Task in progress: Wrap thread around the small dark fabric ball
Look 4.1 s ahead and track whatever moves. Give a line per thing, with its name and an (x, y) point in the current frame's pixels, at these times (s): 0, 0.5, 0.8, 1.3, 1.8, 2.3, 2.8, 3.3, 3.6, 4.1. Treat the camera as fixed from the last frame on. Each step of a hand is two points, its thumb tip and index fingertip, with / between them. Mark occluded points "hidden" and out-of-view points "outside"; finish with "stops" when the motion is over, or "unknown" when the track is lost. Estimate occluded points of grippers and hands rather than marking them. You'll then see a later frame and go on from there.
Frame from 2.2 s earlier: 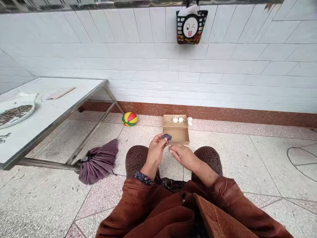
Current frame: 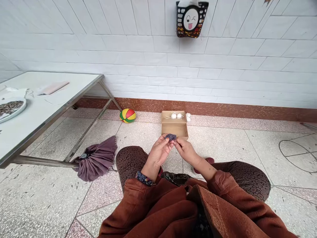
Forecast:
small dark thread-wrapped ball: (171, 138) (172, 141) (171, 134) (177, 137) (170, 135) (168, 136) (168, 133) (176, 141) (171, 137) (173, 131)
left hand: (170, 139)/(168, 136) (174, 143)/(172, 139) (171, 137)/(168, 133) (177, 139)/(175, 135) (174, 139)/(172, 134) (169, 138)/(166, 135) (167, 135)/(166, 131) (175, 142)/(174, 138) (172, 139)/(169, 135) (173, 133)/(172, 127)
right hand: (174, 143)/(173, 145) (174, 138)/(173, 140) (175, 139)/(174, 142) (179, 128)/(178, 131) (174, 138)/(172, 140) (170, 143)/(168, 145) (171, 142)/(170, 144) (177, 135)/(175, 138) (174, 143)/(172, 145) (176, 136)/(175, 140)

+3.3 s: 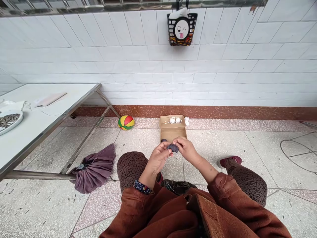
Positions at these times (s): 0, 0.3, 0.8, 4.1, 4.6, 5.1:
small dark thread-wrapped ball: (173, 148) (168, 144) (169, 138) (206, 139) (184, 146) (194, 157)
left hand: (172, 150)/(171, 145) (169, 146)/(167, 142) (169, 141)/(168, 134) (209, 140)/(207, 139) (182, 143)/(186, 142) (190, 155)/(194, 148)
right hand: (174, 142)/(172, 145) (171, 150)/(169, 153) (173, 143)/(172, 147) unknown

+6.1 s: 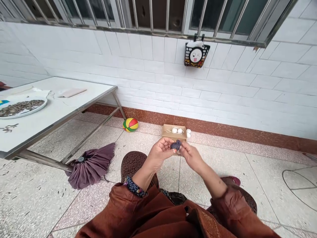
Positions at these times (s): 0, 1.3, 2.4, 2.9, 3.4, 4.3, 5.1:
small dark thread-wrapped ball: (176, 145) (181, 161) (178, 164) (172, 153) (174, 146) (172, 149) (171, 154)
left hand: (177, 152)/(173, 144) (180, 165)/(179, 155) (177, 168)/(178, 163) (172, 158)/(170, 150) (173, 151)/(172, 142) (173, 155)/(169, 148) (171, 159)/(170, 153)
right hand: (178, 146)/(177, 151) (181, 156)/(180, 161) (183, 160)/(181, 164) (174, 169)/(173, 172) (179, 145)/(179, 149) (176, 160)/(174, 163) (174, 171)/(176, 173)

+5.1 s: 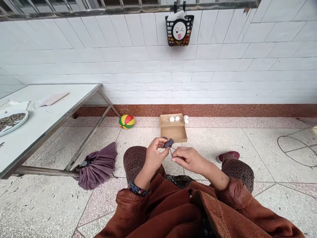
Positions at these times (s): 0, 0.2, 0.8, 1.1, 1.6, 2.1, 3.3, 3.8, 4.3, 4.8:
small dark thread-wrapped ball: (168, 143) (179, 155) (168, 145) (175, 151) (176, 152) (170, 143) (176, 149) (170, 145) (180, 152) (176, 147)
left hand: (169, 148)/(167, 142) (175, 158)/(177, 153) (167, 150)/(167, 146) (174, 157)/(171, 150) (174, 155)/(171, 146) (169, 148)/(169, 142) (177, 154)/(175, 140) (174, 150)/(169, 144) (182, 157)/(181, 150) (176, 151)/(174, 147)
right hand: (173, 158)/(175, 161) (179, 145)/(180, 149) (174, 158)/(173, 160) (176, 151)/(175, 156) (177, 142)/(176, 145) (173, 146)/(172, 149) (178, 142)/(178, 146) (176, 152)/(176, 155) (178, 142)/(180, 146) (180, 146)/(179, 148)

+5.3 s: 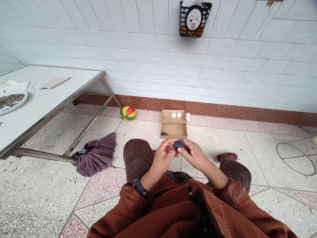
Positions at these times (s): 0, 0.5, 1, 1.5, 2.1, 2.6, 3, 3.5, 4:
small dark thread-wrapped ball: (179, 144) (179, 144) (171, 141) (184, 154) (172, 144) (179, 152) (173, 144) (174, 147) (177, 153)
left hand: (178, 149)/(179, 141) (180, 151)/(177, 145) (172, 144)/(169, 141) (184, 160)/(182, 152) (174, 148)/(168, 141) (178, 157)/(175, 144) (174, 150)/(169, 141) (173, 152)/(166, 142) (174, 156)/(172, 146)
right hand: (179, 148)/(177, 147) (179, 148)/(177, 147) (179, 152)/(175, 152) (183, 144)/(180, 147) (176, 154)/(175, 156) (181, 145)/(179, 148) (177, 159)/(176, 161) (180, 150)/(179, 154) (177, 148)/(175, 149)

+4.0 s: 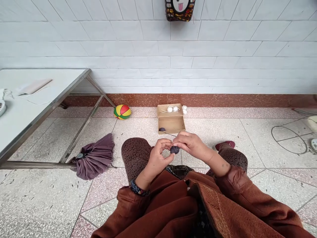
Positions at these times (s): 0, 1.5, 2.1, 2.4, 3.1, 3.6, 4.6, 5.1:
small dark thread-wrapped ball: (175, 149) (178, 132) (171, 126) (174, 134) (175, 136) (168, 130) (175, 139) (172, 136)
left hand: (172, 153)/(169, 143) (176, 136)/(172, 120) (172, 132)/(167, 120) (173, 139)/(170, 125) (174, 142)/(172, 129) (170, 135)/(164, 125) (177, 144)/(173, 131) (174, 141)/(170, 132)
right hand: (175, 144)/(173, 146) (176, 123)/(175, 126) (174, 131)/(173, 133) (174, 124)/(174, 128) (175, 130)/(174, 132) (173, 140)/(173, 143) (177, 139)/(177, 141) (176, 138)/(177, 141)

